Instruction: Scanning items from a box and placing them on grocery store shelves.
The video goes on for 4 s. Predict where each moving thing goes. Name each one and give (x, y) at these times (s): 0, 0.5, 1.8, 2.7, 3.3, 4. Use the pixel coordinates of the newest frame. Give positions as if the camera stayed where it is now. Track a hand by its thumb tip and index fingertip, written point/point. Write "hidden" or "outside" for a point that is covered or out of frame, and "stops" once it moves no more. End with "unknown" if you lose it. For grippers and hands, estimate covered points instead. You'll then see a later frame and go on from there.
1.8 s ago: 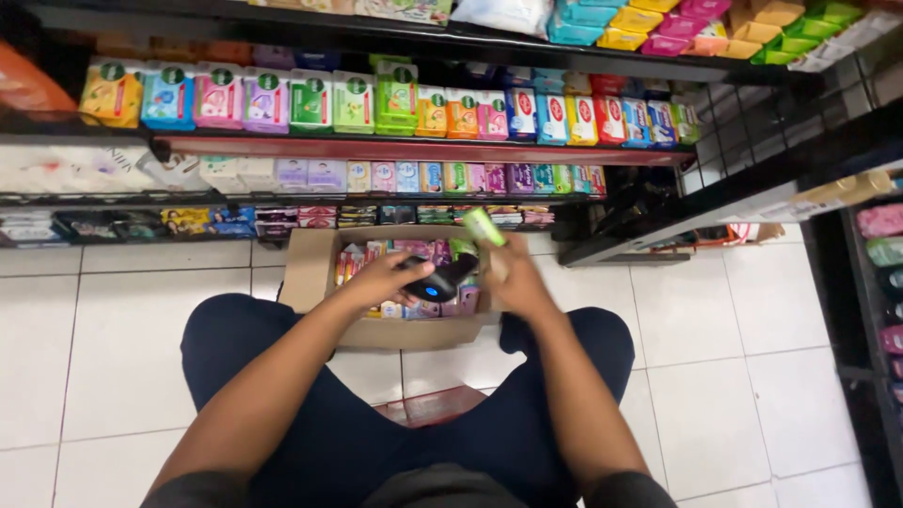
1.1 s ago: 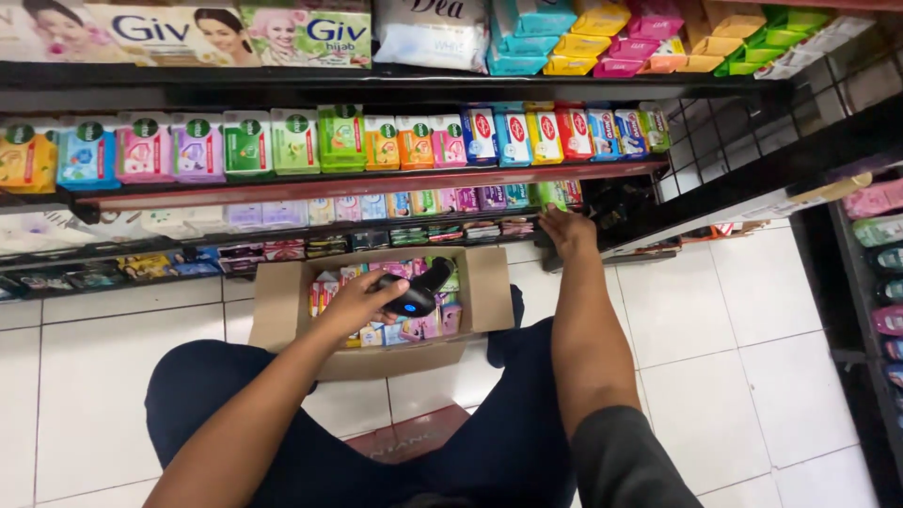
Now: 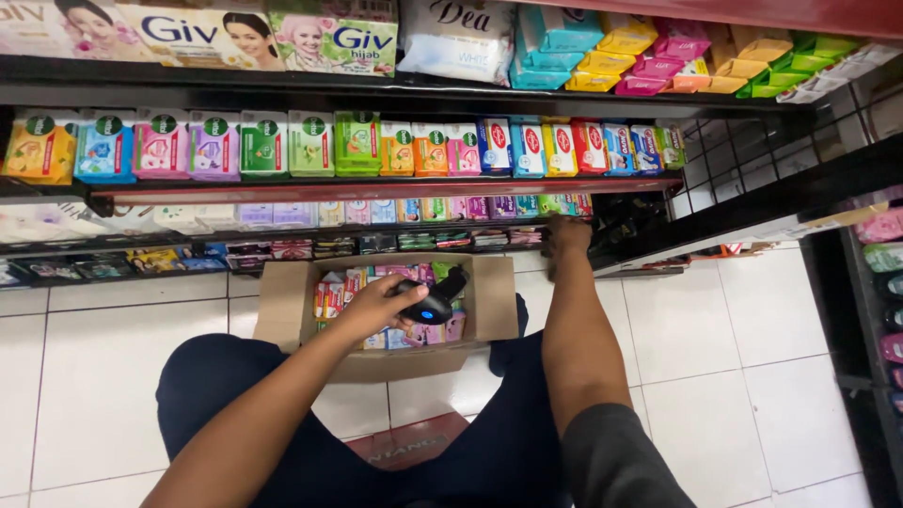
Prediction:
black barcode scanner: (427, 303) (433, 301) (429, 299) (448, 271) (447, 265) (441, 265)
light green soap pack: (550, 205) (548, 196) (535, 194) stops
left hand: (421, 290)/(418, 294) (430, 287)/(423, 290) (429, 287)/(422, 290) (383, 306)/(375, 283) (373, 295)/(376, 280) (369, 256)/(395, 232)
right hand: (553, 211)/(557, 221) (536, 224)/(550, 194) (507, 239)/(519, 198) (471, 288)/(466, 270) (471, 283)/(465, 261) (464, 302)/(445, 261)

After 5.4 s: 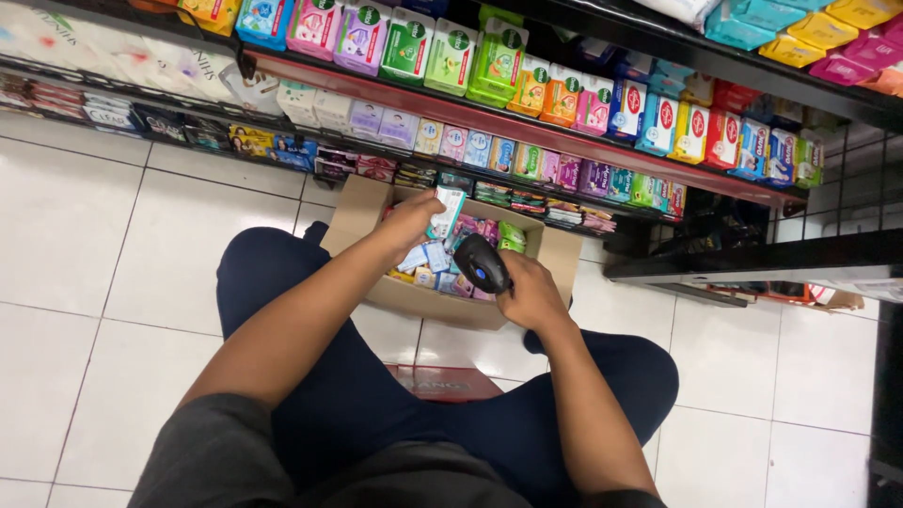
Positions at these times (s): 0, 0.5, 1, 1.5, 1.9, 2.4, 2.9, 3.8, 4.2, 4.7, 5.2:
black barcode scanner: (483, 265) (473, 278) (470, 274) (495, 269) (494, 247) (490, 248) (494, 253) (468, 246) (486, 248) (499, 259) (489, 260)
teal and white soap box: (446, 213) (443, 203) (474, 235) (542, 222) (669, 225) (687, 216) (676, 216) (661, 187) stops
left hand: (442, 208)/(451, 194) (455, 207)/(448, 196) (484, 235)/(473, 220) (511, 258)/(487, 214) (500, 230)/(493, 208) (497, 231)/(493, 213) (500, 233)/(493, 216) (484, 249)/(479, 218) (502, 236)/(503, 221) (406, 212)/(403, 203) (398, 218)/(392, 210)
right hand: (502, 290)/(495, 263) (497, 295)/(481, 262) (498, 291)/(477, 253) (541, 282)/(533, 231) (675, 243)/(676, 234) (687, 220)/(689, 223) (677, 215)/(690, 217) (628, 238)/(628, 233) (508, 270)/(499, 235) (529, 278)/(524, 261) (513, 275)/(512, 262)

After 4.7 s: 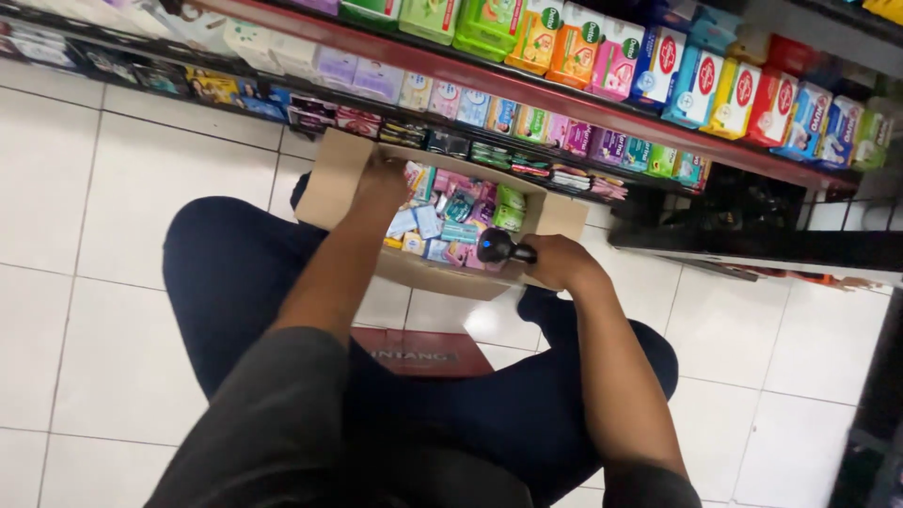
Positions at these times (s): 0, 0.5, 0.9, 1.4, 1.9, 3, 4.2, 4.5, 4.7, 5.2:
black barcode scanner: (499, 247) (488, 250) (490, 247) (495, 251) (500, 198) (495, 206) (487, 223) (486, 222) (479, 228) (489, 214)
red and white soap box: hidden hidden hidden hidden (441, 184) (434, 179) (430, 170) (440, 170) (469, 184) (499, 186)
left hand: (400, 181)/(397, 170) (391, 187)/(384, 177) (396, 203)/(395, 199) (389, 201)/(385, 199) (443, 171)/(435, 160) (429, 125)/(462, 132) (413, 119)/(446, 114) (424, 126)/(441, 114) (450, 148)/(456, 132) (483, 189)/(484, 175)
right hand: (531, 271)/(527, 250) (513, 269)/(514, 252) (500, 270)/(515, 256) (506, 271)/(520, 260) (519, 236)/(518, 205) (505, 234)/(506, 194) (502, 247)/(502, 217) (504, 244)/(501, 211) (498, 255)/(484, 214) (500, 241)/(499, 199)

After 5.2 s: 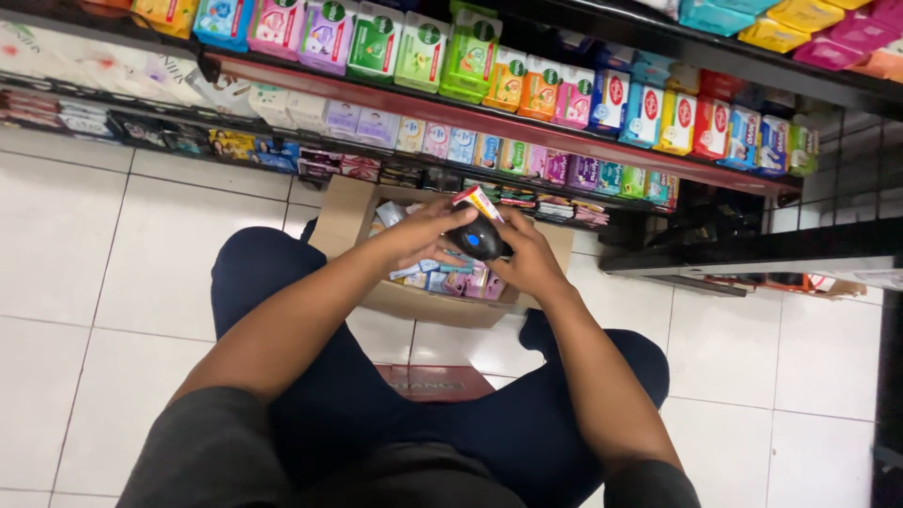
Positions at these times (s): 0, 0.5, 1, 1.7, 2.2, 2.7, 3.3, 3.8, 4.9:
black barcode scanner: (477, 237) (467, 235) (469, 231) (452, 221) (452, 223) (452, 225) (451, 223) (479, 233) (464, 259)
red and white soap box: (478, 202) (582, 206) (646, 229) (682, 205) (671, 202) (667, 203) (670, 197) (661, 171) (661, 171)
left hand: (469, 213)/(471, 205) (466, 214)/(469, 204) (462, 207)/(469, 198) (444, 197)/(451, 193) (443, 203)/(450, 198) (444, 203)/(451, 198) (443, 201)/(450, 196) (479, 210)/(486, 200) (423, 230)/(417, 217)
right hand: (488, 261)/(484, 223) (578, 215)/(591, 197) (650, 236)/(666, 209) (686, 206)/(692, 200) (678, 204)/(679, 200) (669, 207)/(674, 202) (677, 204)/(689, 200) (552, 253)/(553, 198) (479, 277)/(478, 258)

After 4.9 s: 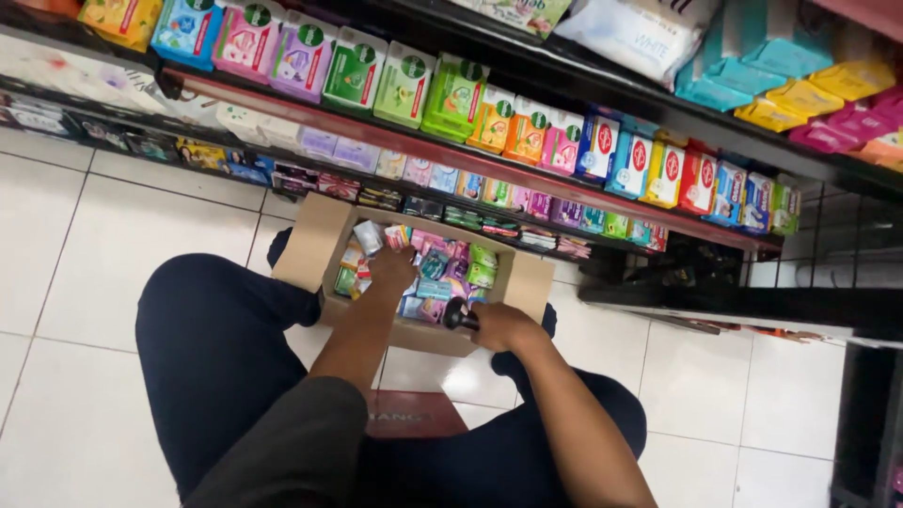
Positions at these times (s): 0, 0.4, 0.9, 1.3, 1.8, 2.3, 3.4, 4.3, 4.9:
black barcode scanner: (459, 315) (462, 315) (465, 278) (490, 272) (479, 273) (473, 279) (465, 293) (484, 285) (483, 266)
red and white soap box: hidden hidden (440, 233) (426, 219) (434, 220) (432, 223) (454, 237) (563, 250) (684, 255)
left hand: (416, 268)/(410, 253) (416, 258)/(408, 251) (437, 253)/(428, 207) (418, 232)/(432, 208) (426, 215)/(438, 210) (426, 216)/(436, 214) (458, 235)/(456, 215) (481, 262)/(482, 275) (473, 244)/(479, 253)
right hand: (473, 338)/(473, 313) (478, 338)/(477, 314) (476, 311)/(480, 283) (499, 299)/(502, 272) (490, 298)/(491, 272) (483, 306)/(483, 279) (480, 320)/(467, 280) (532, 309)/(547, 254) (672, 268)/(696, 272)

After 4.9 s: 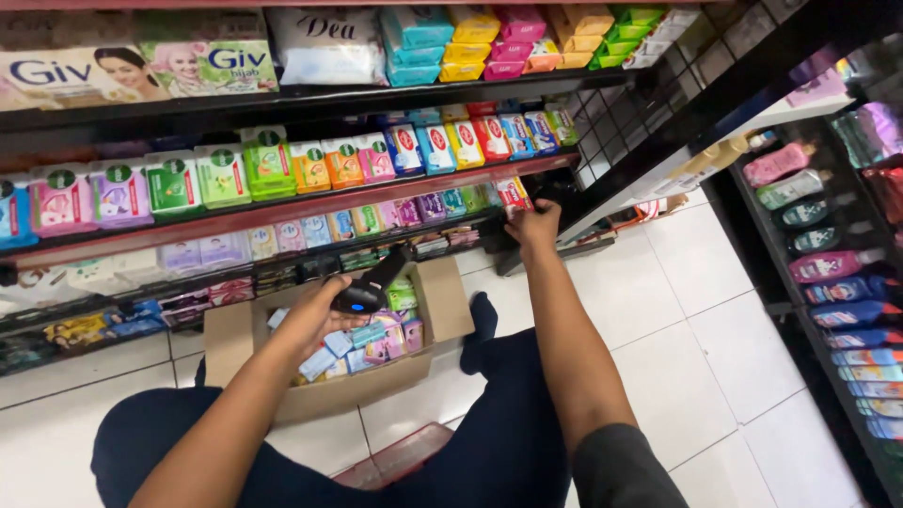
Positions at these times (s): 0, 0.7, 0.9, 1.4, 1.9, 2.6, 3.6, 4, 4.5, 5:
black barcode scanner: (367, 292) (365, 299) (365, 300) (363, 302) (365, 296) (392, 307) (385, 309) (384, 281) (384, 310) (370, 309)
red and white soap box: (514, 195) (520, 194) (517, 193) (516, 193) (502, 189) (475, 181) stops
red and white soap box: hidden hidden hidden hidden hidden hidden (328, 329) (313, 257) (293, 287) (303, 283)
left hand: (345, 280)/(360, 285) (346, 288)/(353, 290) (347, 290)/(353, 292) (344, 290)/(350, 292) (348, 282)/(351, 285) (342, 315)/(326, 314) (334, 344)/(311, 324) (335, 280)/(306, 252) (268, 263)/(307, 278) (277, 261)/(313, 267)
right hand: (519, 209)/(536, 201) (522, 199)/(531, 195) (522, 199)/(525, 197) (520, 195)/(526, 191) (522, 181)/(529, 186) (401, 327)/(408, 300) (395, 325)/(403, 306) (391, 304)/(379, 278) (399, 321)/(390, 300) (389, 321)/(374, 299)

